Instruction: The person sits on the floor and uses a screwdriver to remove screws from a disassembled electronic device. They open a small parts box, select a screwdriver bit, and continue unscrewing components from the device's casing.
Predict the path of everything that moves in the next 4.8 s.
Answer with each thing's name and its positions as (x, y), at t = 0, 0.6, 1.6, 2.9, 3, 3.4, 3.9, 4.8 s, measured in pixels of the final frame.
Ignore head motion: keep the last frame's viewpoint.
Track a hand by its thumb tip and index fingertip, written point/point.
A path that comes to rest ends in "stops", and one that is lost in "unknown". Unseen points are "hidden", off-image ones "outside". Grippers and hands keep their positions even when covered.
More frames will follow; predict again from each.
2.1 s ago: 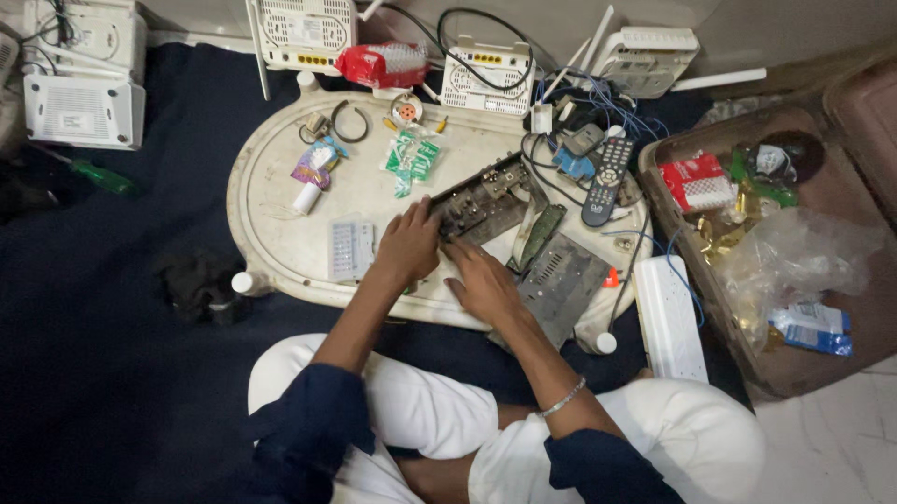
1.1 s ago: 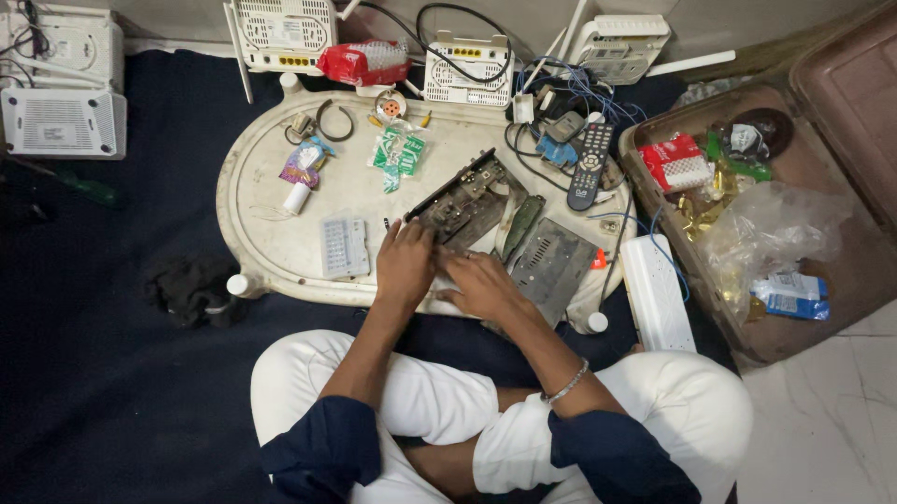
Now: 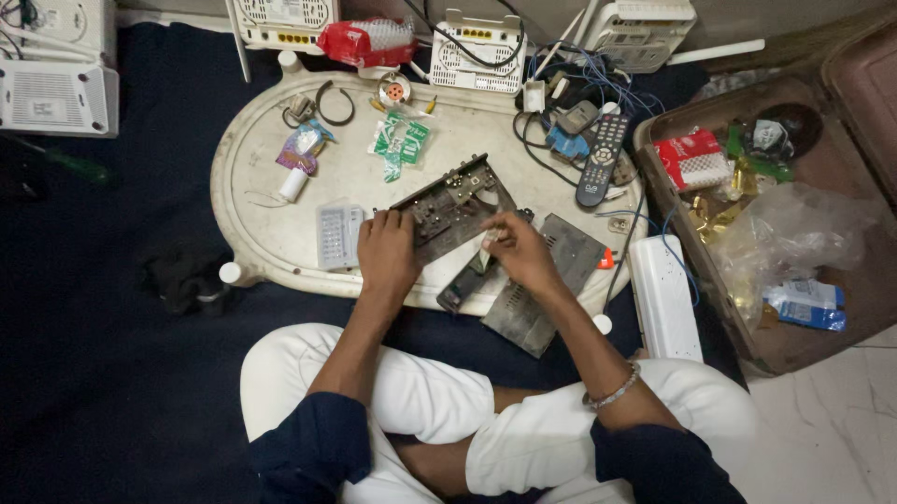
black front panel with green circuit strip: (484, 262) (477, 255) (448, 230) (427, 212) (427, 214) (452, 218) (475, 212) (449, 217)
left hand: (410, 243)/(408, 224) (471, 269)/(457, 231) (430, 218)/(437, 195) (437, 226)/(429, 190) (431, 231)/(427, 189) (433, 253)/(457, 221) (446, 249)/(473, 229) (433, 219)/(444, 207)
right hand: (482, 245)/(484, 226) (481, 233)/(482, 201) (463, 241)/(462, 215) (471, 228)/(468, 222) (470, 228)/(467, 224) (481, 218)/(463, 223) (492, 212)/(473, 206) (450, 248)/(462, 200)

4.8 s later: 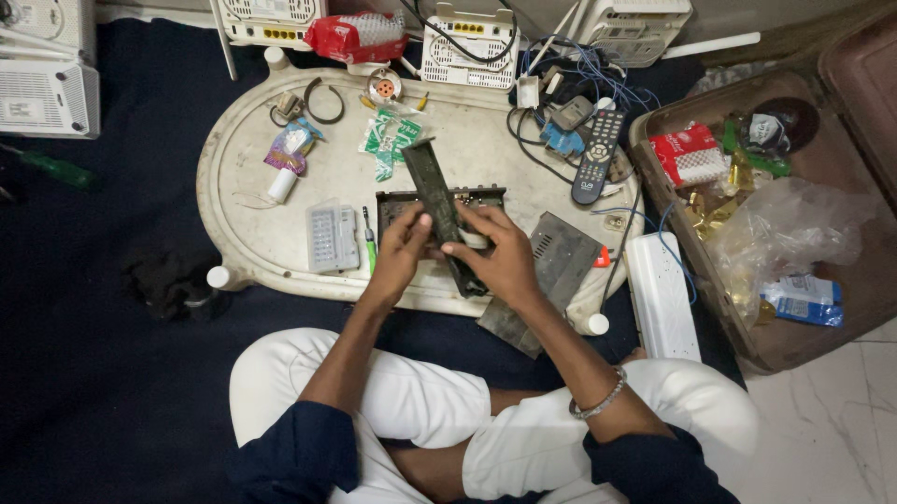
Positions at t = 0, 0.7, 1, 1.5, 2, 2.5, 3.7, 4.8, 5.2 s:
black front panel with green circuit strip: (444, 217) (437, 221) (436, 220) (439, 219) (438, 219) (437, 216) (439, 210) (432, 207) (448, 198)
clear plastic screwdriver bit case: (332, 238) (332, 238) (332, 238) (332, 238) (332, 238) (332, 238) (332, 238) (356, 236) (383, 223)
left hand: (428, 219)/(439, 206) (429, 219)/(434, 204) (426, 216)/(435, 200) (430, 218)/(440, 204) (430, 219)/(439, 202) (428, 218)/(432, 200) (438, 223)/(423, 196) (388, 244)/(360, 190) (371, 215)/(344, 182)
right hand: (445, 249)/(457, 199) (450, 246)/(452, 213) (457, 242)/(456, 214) (462, 233)/(457, 218) (462, 232)/(456, 218) (458, 235)/(460, 213) (446, 268)/(448, 261) (465, 252)/(472, 247) (471, 249)/(477, 231)

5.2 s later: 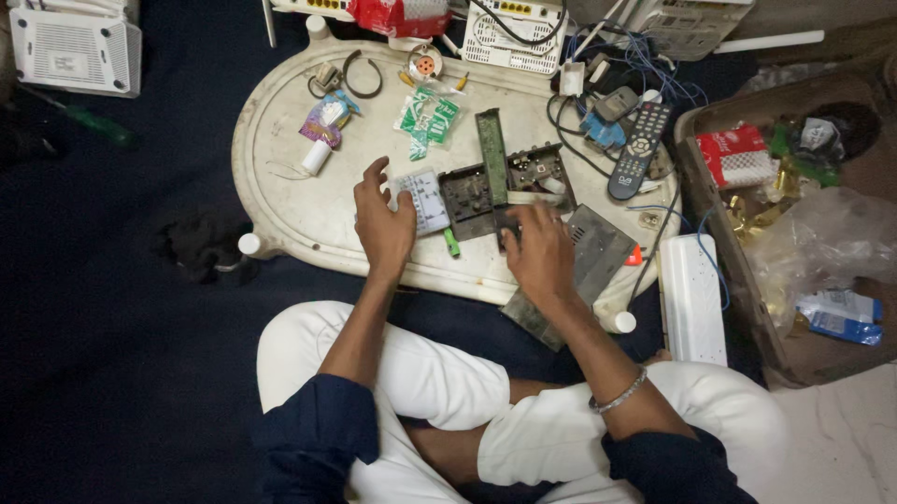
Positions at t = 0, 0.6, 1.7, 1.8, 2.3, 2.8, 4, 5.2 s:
black front panel with green circuit strip: (496, 178) (514, 127) stops
clear plastic screwdriver bit case: (419, 202) (422, 204) (470, 239) (471, 238) (481, 224) (473, 223) stops
small lime green screwdriver: (451, 242) (453, 244) (529, 232) (533, 229) (550, 226) stops
left hand: (407, 193)/(383, 158) (382, 202)/(375, 164) (451, 187)/(449, 161) (451, 191)/(456, 162) (423, 183)/(500, 200) (415, 181)/(499, 200) stops
right hand: (503, 235)/(511, 218) (450, 260)/(451, 240) (504, 238)/(500, 228) (506, 237)/(501, 224) (519, 226)/(513, 215) (515, 240)/(518, 199) (520, 230)/(515, 209) (518, 233)/(517, 219)

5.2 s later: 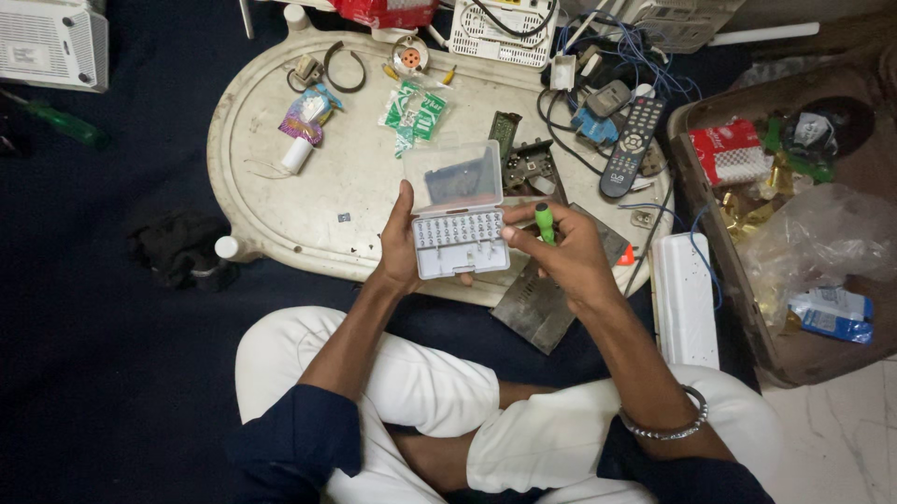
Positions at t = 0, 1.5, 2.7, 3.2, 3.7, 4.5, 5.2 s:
clear plastic screwdriver bit case: (458, 225) (459, 226) (460, 225) (440, 216) (425, 205) (430, 205) (454, 221)
small lime green screwdriver: (545, 225) (546, 224) (488, 261) (509, 251) (587, 217) (579, 219) (536, 236)
left hand: (400, 184)/(481, 203) (397, 183)/(485, 203) (405, 185)/(482, 204) (374, 180)/(457, 177) (352, 183)/(433, 165) (357, 183)/(441, 167) (391, 186)/(475, 193)
right hand: (507, 236)/(507, 221) (509, 233)/(505, 218) (470, 264)/(461, 237) (494, 249)/(483, 209) (573, 191)/(548, 206) (564, 195)/(537, 208) (504, 222)/(499, 207)

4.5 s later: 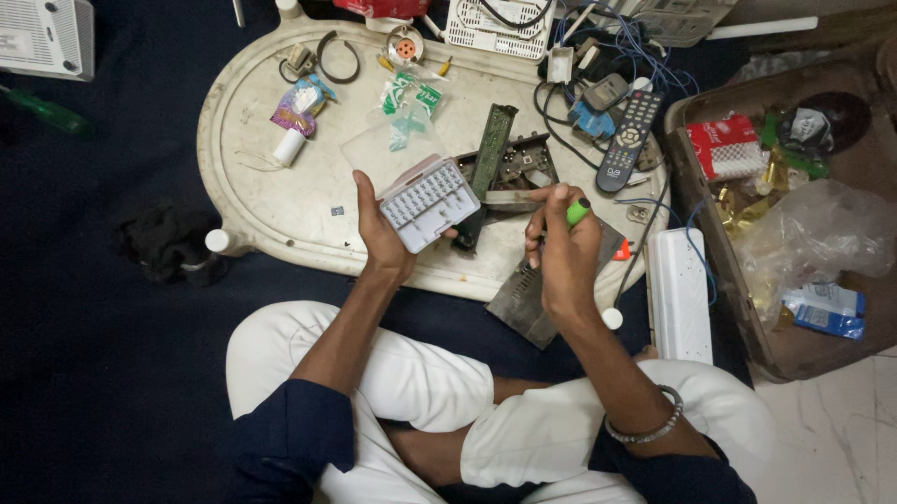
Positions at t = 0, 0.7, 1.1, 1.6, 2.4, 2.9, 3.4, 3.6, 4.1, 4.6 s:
clear plastic screwdriver bit case: (425, 199) (449, 215) (455, 219) stops
small lime green screwdriver: (576, 213) (533, 230) (501, 253) (484, 267) (475, 285) (486, 278) (513, 255) (517, 249) (535, 232) (539, 227)
left hand: (350, 176)/(436, 160) (385, 179)/(471, 187) (392, 184)/(482, 198) (403, 185)/(478, 195) (402, 183)/(480, 190) (396, 182)/(478, 189) (395, 181)/(484, 201) stops
right hand: (561, 188)/(533, 202) (500, 216)/(495, 201) (469, 246)/(465, 222) (458, 261)/(455, 241) (462, 271)/(448, 250) (462, 261)/(463, 244) (481, 243)/(490, 237) (485, 239)/(492, 233) (499, 219)/(500, 208) (508, 211)/(508, 204)

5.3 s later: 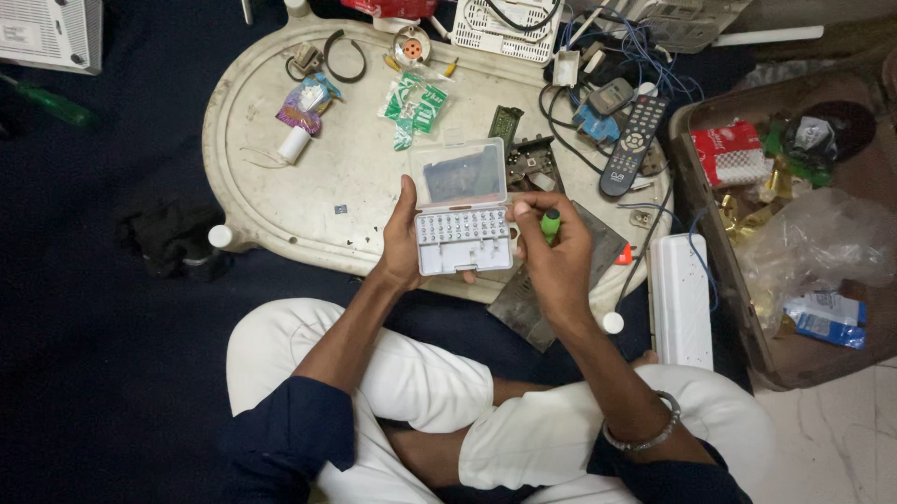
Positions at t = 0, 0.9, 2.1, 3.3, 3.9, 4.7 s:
small lime green screwdriver: (549, 225) (500, 257) (485, 283) (481, 297) (484, 294) (495, 285)
left hand: (401, 178)/(485, 201) (410, 183)/(483, 200) (418, 185)/(482, 194) (412, 181)/(481, 192) (407, 178)/(495, 195) (401, 179)/(496, 196)
right hand: (520, 209)/(517, 204) (473, 247)/(477, 230) (449, 267)/(466, 252) (450, 270)/(458, 250) (459, 258)/(467, 245) (466, 249)/(482, 232)

